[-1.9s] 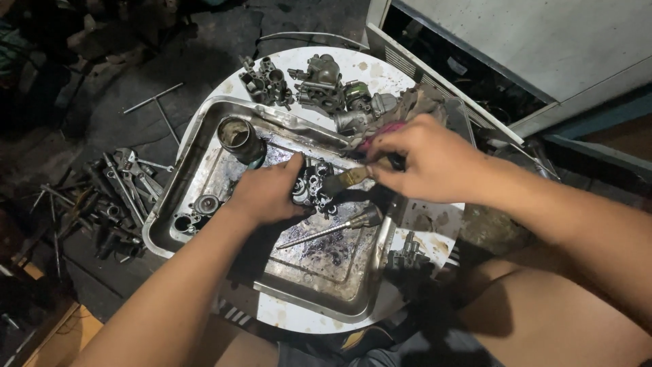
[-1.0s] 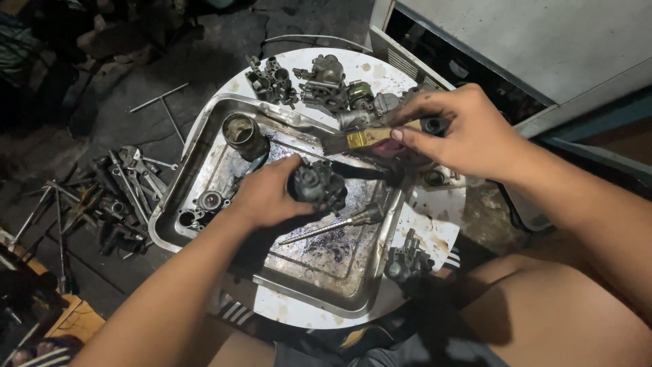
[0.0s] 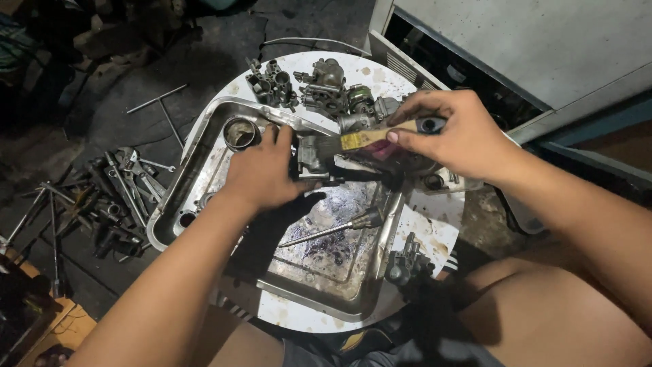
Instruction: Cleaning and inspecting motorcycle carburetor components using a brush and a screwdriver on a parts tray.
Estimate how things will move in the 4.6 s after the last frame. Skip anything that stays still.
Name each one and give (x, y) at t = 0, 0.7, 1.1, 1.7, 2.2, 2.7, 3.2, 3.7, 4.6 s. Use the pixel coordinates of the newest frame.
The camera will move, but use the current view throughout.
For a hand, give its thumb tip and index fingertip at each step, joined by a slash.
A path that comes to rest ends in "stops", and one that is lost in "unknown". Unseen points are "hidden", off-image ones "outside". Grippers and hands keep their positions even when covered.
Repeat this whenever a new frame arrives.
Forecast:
wooden-handled paintbrush: (377, 136) (359, 123) (348, 137) (348, 150) (343, 129) (353, 123) (356, 144) (344, 172) (390, 108)
left hand: (314, 188)/(289, 139) (309, 189)/(292, 157) (309, 190)/(292, 153) (311, 189)/(293, 153) (309, 189)/(292, 149) (310, 189)/(291, 154) (312, 189)/(292, 158) (311, 193)/(291, 159) (230, 180)/(199, 169)
right hand: (399, 137)/(395, 123) (370, 107)/(366, 107) (356, 135)/(352, 133) (348, 140)/(351, 142) (352, 127)/(350, 127) (361, 120)/(359, 122) (366, 139)/(367, 140) (354, 181)/(354, 178) (403, 90)/(403, 94)

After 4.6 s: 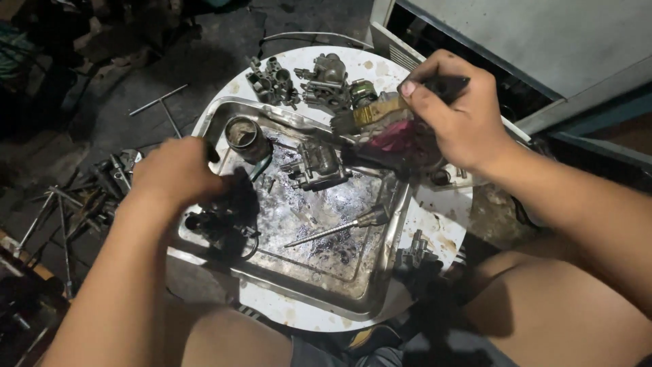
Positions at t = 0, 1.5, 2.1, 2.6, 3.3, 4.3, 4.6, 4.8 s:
wooden-handled paintbrush: (395, 104) (347, 150) (337, 164) (369, 131) (372, 141) (390, 138) (390, 121) (394, 101)
dark cylindrical solvent jar: (248, 139) (299, 141) (299, 152) (300, 141) (311, 152) (318, 157) (301, 144) (259, 110)
left hand: (234, 182)/(202, 171) (308, 155)/(308, 111) (317, 182)/(317, 124) (309, 176)/(298, 103) (262, 133)/(304, 118) (268, 140)/(306, 119) (250, 131)/(285, 109) (257, 122)/(232, 98)
right hand: (409, 85)/(408, 89) (359, 171)/(353, 161) (349, 185)/(333, 161) (382, 118)/(368, 120) (389, 144)/(374, 135) (398, 142)/(382, 140) (401, 118)/(388, 119) (413, 93)/(408, 100)

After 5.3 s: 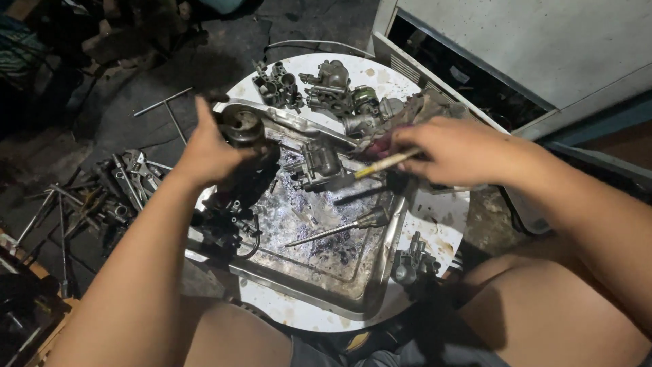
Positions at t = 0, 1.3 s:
wooden-handled paintbrush: (382, 164) (295, 133)
dark cylindrical solvent jar: (242, 129) (223, 140)
left hand: (263, 163)/(210, 104) (226, 161)/(208, 114)
right hand: (408, 169)/(398, 160) (313, 146)/(305, 136)

